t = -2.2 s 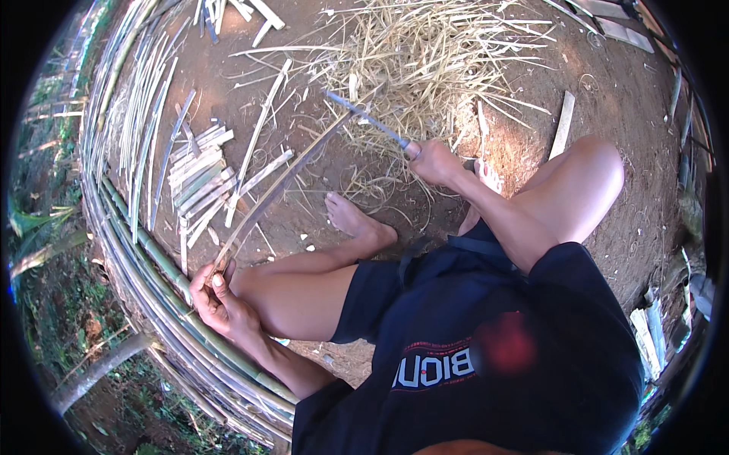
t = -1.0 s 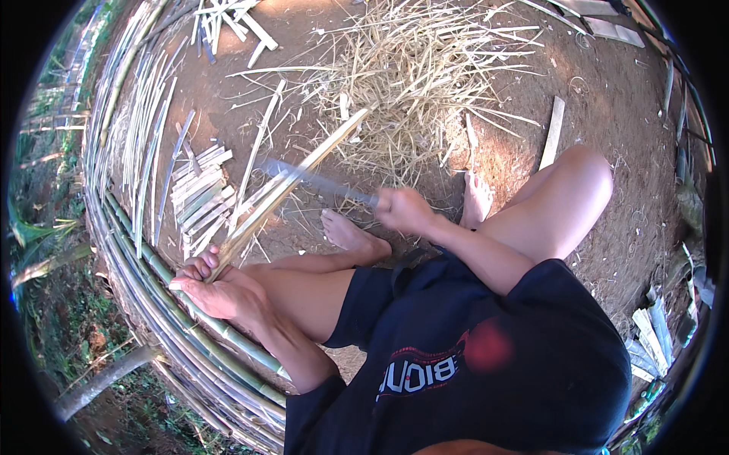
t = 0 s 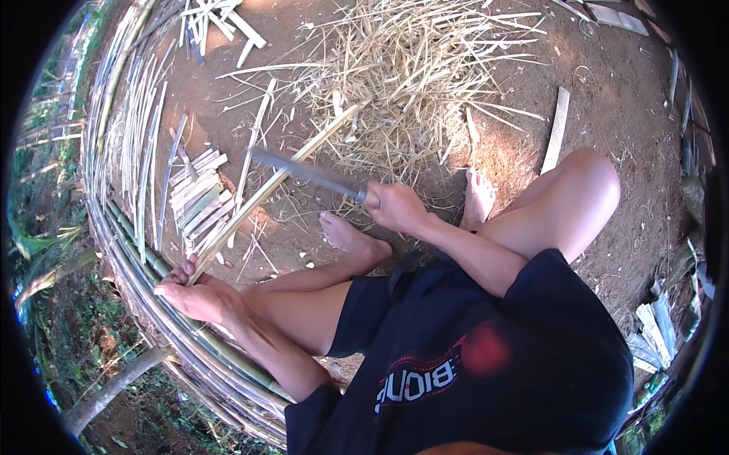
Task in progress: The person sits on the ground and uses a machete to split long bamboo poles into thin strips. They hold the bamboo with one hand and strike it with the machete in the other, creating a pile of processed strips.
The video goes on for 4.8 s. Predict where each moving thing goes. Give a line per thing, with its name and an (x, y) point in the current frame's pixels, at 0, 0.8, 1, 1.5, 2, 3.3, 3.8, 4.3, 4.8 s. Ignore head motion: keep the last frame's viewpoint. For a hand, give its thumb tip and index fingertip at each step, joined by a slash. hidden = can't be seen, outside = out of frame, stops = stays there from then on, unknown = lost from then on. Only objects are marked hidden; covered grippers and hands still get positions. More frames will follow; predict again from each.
machete with reddish handle: (330, 184) (356, 148) (381, 126) (389, 132) (317, 208) (357, 151) (383, 127) (385, 123) (326, 174)
tapered bamboo strip: (273, 182) (272, 185) (271, 184) (270, 206) (272, 221) (276, 195) (278, 185) (273, 184) (261, 196)
left hand: (153, 292)/(176, 277) (159, 288)/(178, 279) (158, 285)/(178, 281) (163, 315)/(198, 306) (180, 327)/(217, 314) (163, 316)/(197, 305) (155, 306)/(189, 299) (147, 302)/(180, 293) (150, 298)/(174, 282)
right hand: (377, 196)/(377, 190) (394, 175)/(395, 166) (397, 168)/(401, 162) (396, 162)/(401, 155) (370, 221)/(371, 211) (398, 167)/(398, 168) (410, 146)/(413, 149) (416, 138)/(422, 141) (369, 211)/(376, 199)

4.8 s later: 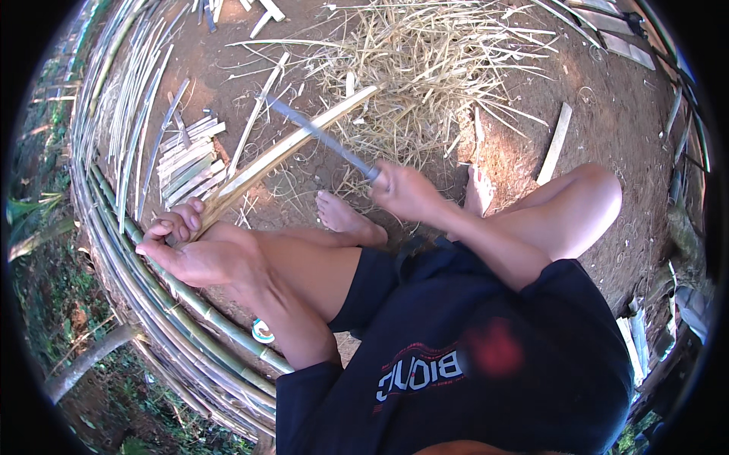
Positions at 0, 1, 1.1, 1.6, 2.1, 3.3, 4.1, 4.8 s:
machete with reddish handle: (338, 148) (367, 133) (350, 148) (389, 119) (381, 117) (406, 139) (303, 216) (311, 228)
tapered bamboo strip: (285, 149) (288, 152) (290, 151) (292, 141) (293, 138) (256, 169) (274, 216) (306, 226)
left hand: (136, 254)/(168, 235) (148, 251)/(172, 240) (147, 252)/(172, 240) (143, 235)/(163, 234) (142, 233)/(161, 231) (133, 237)/(141, 208) (176, 284)/(188, 255) (225, 322)/(237, 282)
right hand: (378, 190)/(385, 179) (402, 164)/(402, 160) (399, 164)/(398, 159) (409, 154)/(408, 151) (408, 142)/(409, 142) (403, 148)/(405, 153) (355, 262)/(354, 239) (376, 252)/(379, 243)

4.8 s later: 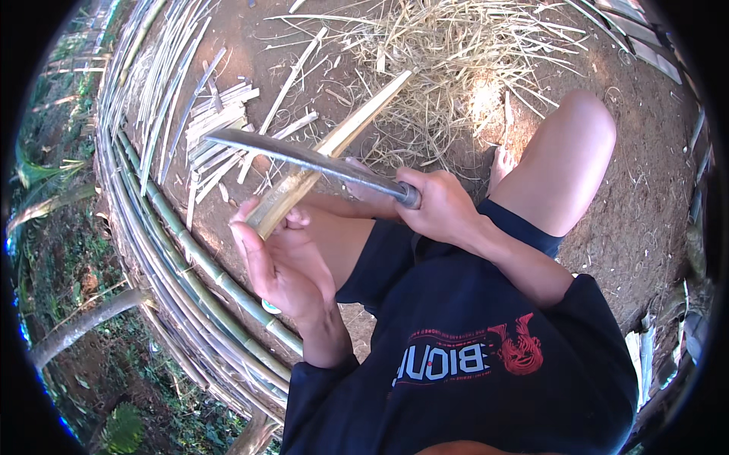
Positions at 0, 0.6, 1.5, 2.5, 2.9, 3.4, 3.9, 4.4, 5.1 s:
machete with reddish handle: (336, 168) (360, 161) (358, 191) (358, 169) (411, 102) (439, 98) (376, 106) (393, 106) (372, 110)
tapered bamboo strip: (333, 146) (341, 142) (338, 145) (331, 135) (320, 122) (296, 93) stops
left hand: (232, 237)/(253, 196) (236, 240)/(259, 199) (235, 246)/(262, 200) (219, 238)/(243, 195) (189, 210)/(213, 175) (154, 152)/(172, 126) (160, 164)/(172, 145) (169, 161)/(178, 143) (160, 166)/(170, 149)
right hand: (399, 199)/(403, 190) (417, 190)/(423, 183) (422, 211)/(429, 204) (416, 175)/(419, 165) (435, 134)/(438, 131) (441, 125)/(441, 127) (409, 136)/(407, 133) (425, 134)/(423, 125) (410, 139)/(404, 133)

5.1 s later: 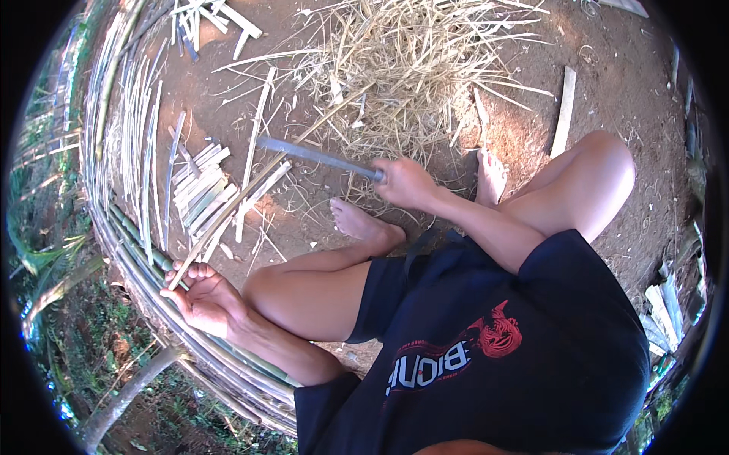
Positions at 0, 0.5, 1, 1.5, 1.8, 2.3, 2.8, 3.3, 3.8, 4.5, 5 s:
machete with reddish handle: (339, 164) (384, 122) (314, 195) (347, 140) (398, 109) (404, 126) stops
tapered bamboo strip: (262, 176) (261, 172) (259, 170) (256, 173) (262, 171) (225, 231) (302, 143) outside outside stops
left hand: (163, 295)/(165, 277) (161, 291)/(162, 269) (181, 286)/(175, 277) (176, 284)/(178, 282) (176, 297)/(176, 291) (109, 383)/(92, 355) (113, 263)/(110, 234) (193, 292)/(190, 274) (208, 283)/(213, 268) (203, 252)/(213, 232) (202, 257)/(212, 236)
right hand: (385, 182)/(378, 175) (409, 148)/(409, 144) (367, 205)/(365, 198) (385, 159)/(383, 150) (416, 136)/(423, 128) (359, 191)/(354, 150) (418, 181)/(424, 171) unknown

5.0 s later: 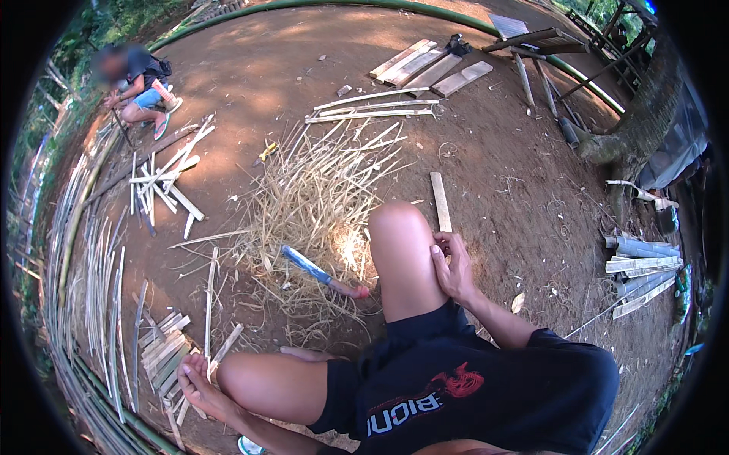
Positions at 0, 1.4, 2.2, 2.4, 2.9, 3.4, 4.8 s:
bamboo strip with dark skin: (208, 313) (208, 313) (208, 313) (208, 313) (208, 313) (226, 324) (162, 298)
left hand: (183, 366)/(189, 356) (183, 372)/(189, 361) (260, 373)/(269, 355) (296, 374)/(303, 359) (236, 362)/(238, 361) (223, 339)/(219, 339) (171, 291)/(166, 291)
right hand: (434, 247)/(438, 237) (433, 246)/(442, 225) (377, 211)/(384, 215) (375, 205)/(381, 212) (376, 196)/(382, 202) (385, 185)/(390, 190) (350, 194)/(349, 189)

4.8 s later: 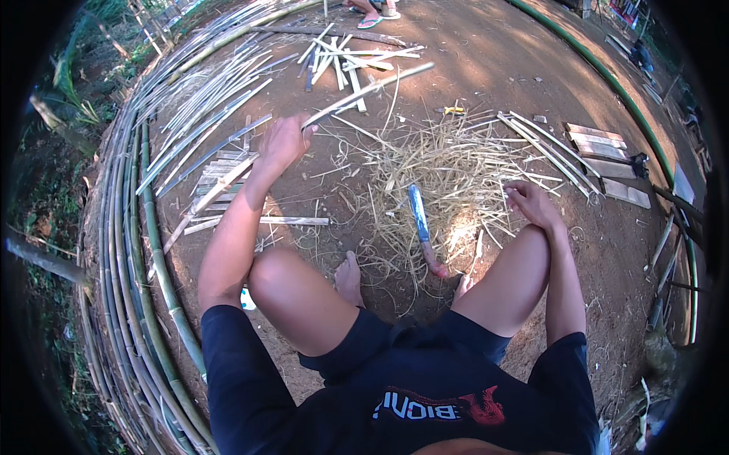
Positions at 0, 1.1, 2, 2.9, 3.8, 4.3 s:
machete with reddish handle: (423, 230) (423, 230) (423, 230) (419, 230) (384, 179) (347, 175)
bamboo strip with dark skin: (290, 131) (357, 145) (341, 116) (319, 132) (334, 153) (339, 165)
left hand: (313, 130)/(307, 126) (271, 62)/(266, 56) (324, 92)/(323, 87) (275, 99)/(267, 91) (295, 121)/(289, 108) (302, 156)/(294, 136)
right hand: (510, 191)/(509, 188) (397, 214)/(406, 221) (427, 225)/(424, 217) (418, 257)/(431, 248) (385, 239)/(391, 239) (356, 239)/(367, 232)

